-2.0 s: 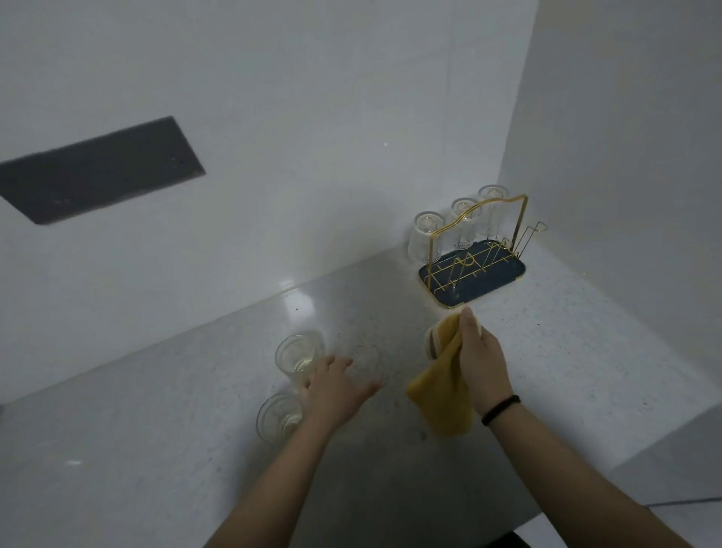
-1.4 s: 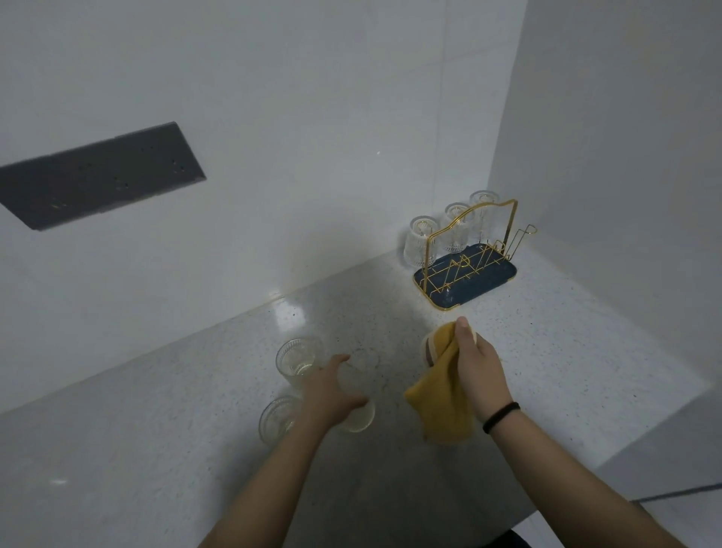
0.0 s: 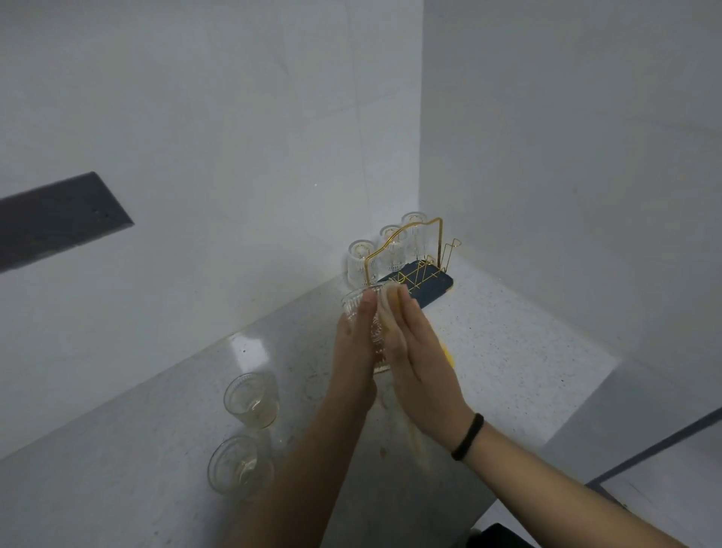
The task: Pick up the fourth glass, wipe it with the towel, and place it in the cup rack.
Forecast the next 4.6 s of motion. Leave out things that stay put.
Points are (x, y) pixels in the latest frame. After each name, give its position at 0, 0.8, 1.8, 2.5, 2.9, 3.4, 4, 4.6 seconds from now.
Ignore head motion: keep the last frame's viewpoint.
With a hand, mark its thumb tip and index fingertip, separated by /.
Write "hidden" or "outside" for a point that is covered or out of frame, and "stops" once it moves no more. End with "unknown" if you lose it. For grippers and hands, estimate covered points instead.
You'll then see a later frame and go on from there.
yellow towel: (408, 373) (425, 390) (416, 388) (414, 380) (413, 374) (417, 373) (404, 376) (410, 375)
clear ribbed drinking glass: (371, 329) (393, 323) (387, 312) (384, 317) (387, 320) (382, 312) (384, 306) (391, 314)
left hand: (373, 289)/(393, 292) (377, 284)/(385, 294) (378, 269)/(388, 284) (382, 274)/(383, 284) (393, 273)/(393, 279) (399, 282)/(401, 280) (394, 278)/(396, 278) (406, 293)/(384, 285)
right hand: (387, 330)/(390, 285) (419, 278)/(411, 267) (412, 279)/(409, 257) (419, 274)/(387, 294) (418, 265)/(386, 273) (414, 271)/(386, 270) (424, 269)/(393, 285) (435, 266)/(404, 270)

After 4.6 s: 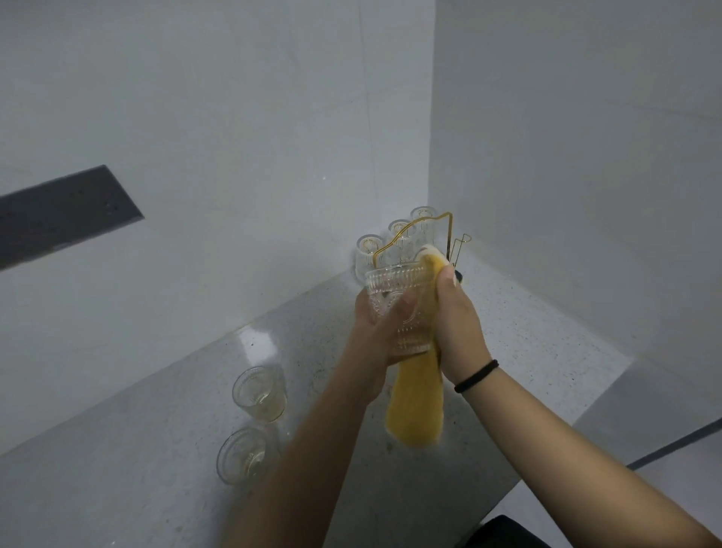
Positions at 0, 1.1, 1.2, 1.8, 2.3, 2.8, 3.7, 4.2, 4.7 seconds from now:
yellow towel: (419, 373) (445, 381) (451, 377) (432, 374) (435, 374) (416, 360) (422, 404) (417, 407) (423, 401)
clear ribbed drinking glass: (400, 311) (401, 348) (406, 333) (408, 341) (410, 335) (409, 338) (411, 342) (416, 340) (419, 333)
left hand: (415, 290)/(393, 281) (412, 318)/(416, 331) (398, 302)/(408, 309) (398, 295)/(411, 327) (393, 291)/(401, 318) (393, 289)/(410, 319) (401, 299)/(415, 333) (407, 292)/(410, 312) (413, 303)/(409, 305)
right hand: (446, 262)/(414, 266) (413, 384)/(383, 365) (419, 359)/(385, 341) (407, 380)/(383, 355) (395, 366)/(375, 340) (405, 372)/(378, 348) (406, 376)/(390, 365) (412, 378)/(389, 356) (413, 370)/(391, 344)

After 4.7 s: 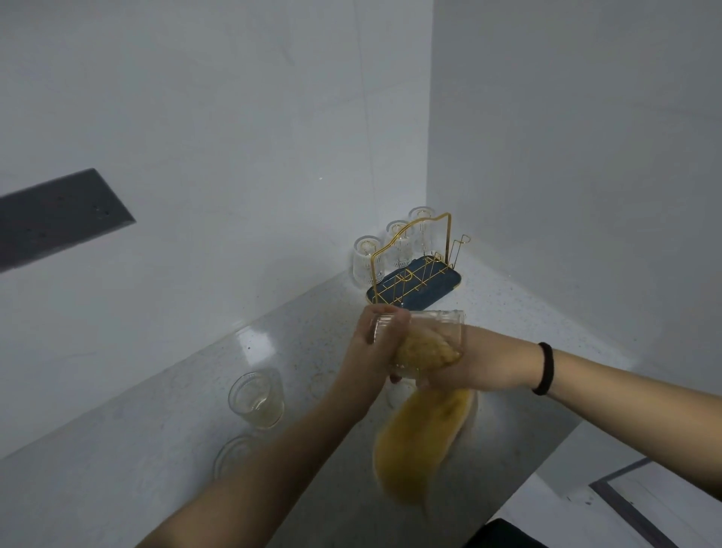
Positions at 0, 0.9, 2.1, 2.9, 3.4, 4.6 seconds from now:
yellow towel: (423, 412) (491, 331) (413, 351) (435, 329) (446, 377) (453, 313)
clear ribbed drinking glass: (419, 342) (413, 357) (381, 296) (375, 315) (405, 353) (423, 314)
left hand: (412, 313)/(407, 312) (417, 323)/(416, 335) (405, 282)/(399, 287) (399, 314)/(371, 288) (421, 327)/(428, 331) (417, 304)/(417, 311)
right hand: (412, 381)/(389, 353) (430, 397)/(424, 387) (436, 294)/(394, 296) (466, 270)/(427, 275) (441, 270)/(444, 320) (473, 246)/(464, 294)

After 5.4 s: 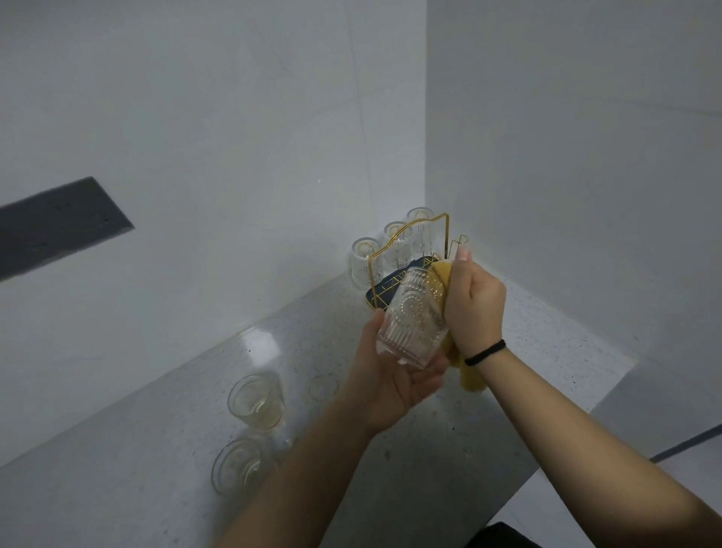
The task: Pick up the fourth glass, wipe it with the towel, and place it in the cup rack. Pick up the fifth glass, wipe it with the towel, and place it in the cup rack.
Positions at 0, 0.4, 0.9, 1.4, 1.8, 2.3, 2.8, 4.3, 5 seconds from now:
yellow towel: (447, 322) (454, 336) (481, 302) (479, 290) (473, 288) (471, 294) (407, 339) (319, 441) (353, 376)
clear ribbed drinking glass: (415, 318) (415, 311) (434, 295) (404, 266) (406, 282) stops
clear ribbed drinking glass: (243, 470) (243, 470) (243, 470) (243, 470) (243, 470) (243, 470) (243, 470) (248, 460) (324, 376)
left hand: (392, 310)/(438, 329) (397, 303)/(436, 322) (422, 283)/(430, 297) (419, 252)/(385, 235) (423, 271)/(395, 254) (424, 276)/(391, 259) (394, 318)/(398, 327) (277, 463)/(234, 430) (323, 346)/(323, 348)
right hand: (461, 251)/(456, 295) (458, 252)/(458, 293) (485, 232)/(485, 264) (481, 234)/(479, 263) (473, 239)/(473, 265) (474, 248)/(474, 275) (405, 288)/(391, 300) (308, 394)/(314, 410) (339, 364)/(341, 362)

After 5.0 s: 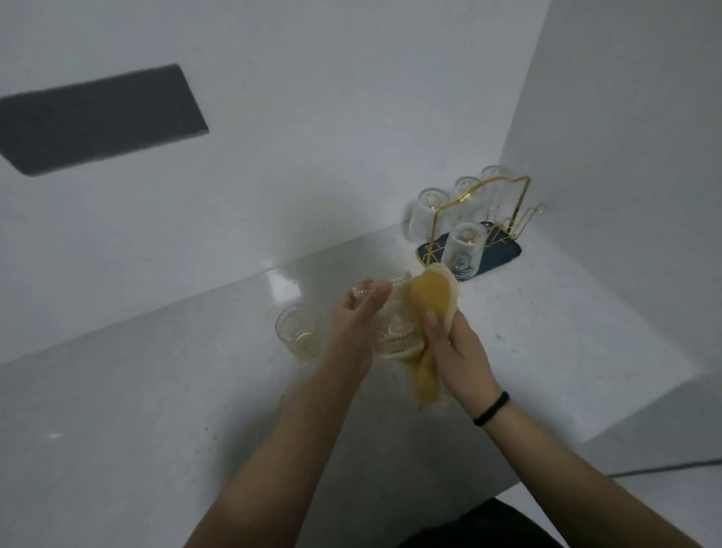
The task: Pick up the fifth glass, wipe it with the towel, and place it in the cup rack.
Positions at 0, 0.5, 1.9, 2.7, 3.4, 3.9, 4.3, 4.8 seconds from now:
yellow towel: (431, 322) (473, 310) (486, 286) (466, 329) (464, 341) (472, 342) (485, 334) (462, 327)
clear ribbed drinking glass: (389, 318) (445, 291) (445, 287) (458, 274) (468, 271) (467, 277) (475, 273) (449, 272)
left hand: (399, 287)/(386, 291) (461, 257)/(445, 266) (470, 253)/(463, 261) (488, 231)/(482, 247) (469, 229)/(457, 244) (492, 241)/(482, 245) (472, 226)/(467, 243) (460, 227)/(473, 241)
right hand: (427, 306)/(412, 307) (491, 296)/(477, 258) (489, 265)/(471, 241) (489, 270)/(492, 233) (511, 254)/(471, 254) (510, 257)/(472, 258) (521, 247)/(483, 247) (492, 264)/(464, 258)

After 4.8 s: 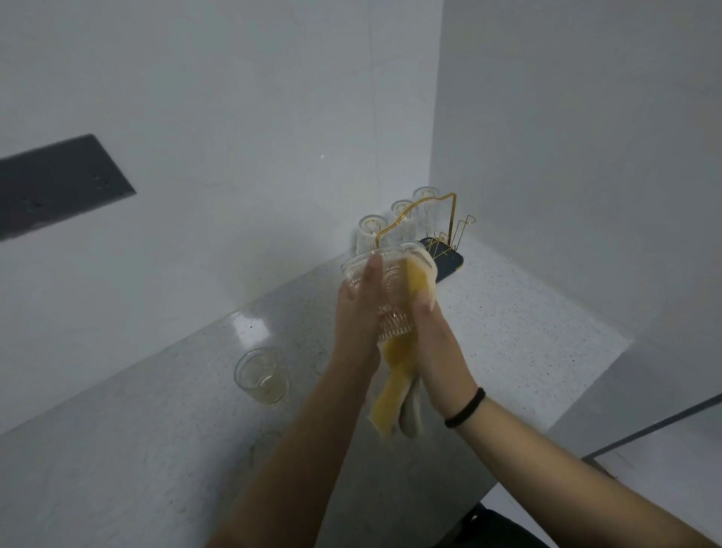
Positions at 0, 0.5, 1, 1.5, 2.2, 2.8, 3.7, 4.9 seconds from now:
yellow towel: (404, 345) (414, 339) (424, 288) (441, 302) (441, 353) (423, 312) (424, 321) (440, 326)
clear ribbed drinking glass: (381, 296) (393, 301) (386, 300) (401, 317) (404, 334) (404, 315) (401, 328) (413, 322)
left hand: (384, 253)/(402, 262) (405, 264)/(403, 282) (414, 281)/(414, 285) (430, 329)/(414, 285) (412, 348)/(408, 292) (384, 278)/(394, 291) (373, 284)/(394, 316) (395, 307)/(396, 297)
right hand: (417, 282)/(397, 279) (417, 283)/(410, 263) (422, 280)/(406, 265) (424, 249)/(419, 282) (401, 330)/(371, 316) (398, 349)/(373, 325) (401, 365)/(388, 356) (415, 357)/(393, 340)

